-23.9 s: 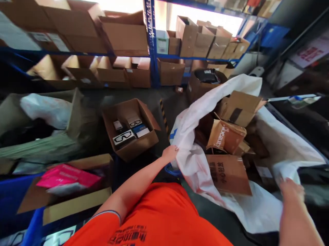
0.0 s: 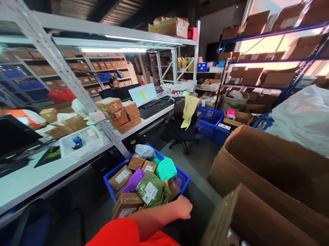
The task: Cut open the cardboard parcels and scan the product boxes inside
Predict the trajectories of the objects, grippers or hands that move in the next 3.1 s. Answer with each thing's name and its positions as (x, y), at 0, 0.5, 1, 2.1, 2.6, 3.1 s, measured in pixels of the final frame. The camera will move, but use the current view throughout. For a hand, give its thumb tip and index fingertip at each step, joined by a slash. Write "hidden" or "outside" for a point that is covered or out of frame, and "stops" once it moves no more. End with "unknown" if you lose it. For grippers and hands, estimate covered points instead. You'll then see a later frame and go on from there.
black office chair with yellow cloth: (182, 124) (182, 124) (182, 124) (182, 124) (182, 124) (180, 117)
left hand: (190, 220)/(187, 211) (220, 202)/(218, 196) (201, 162)/(200, 160) (181, 150)/(180, 152) (162, 136)/(161, 137) (151, 120)/(143, 121)

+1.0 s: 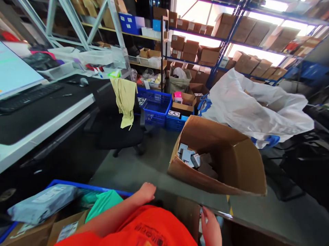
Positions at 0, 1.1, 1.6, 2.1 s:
black office chair with yellow cloth: (118, 123) (118, 123) (118, 123) (114, 115)
left hand: (155, 199)/(154, 194) (122, 187)/(121, 189) (73, 176)/(73, 177) (22, 155)/outside

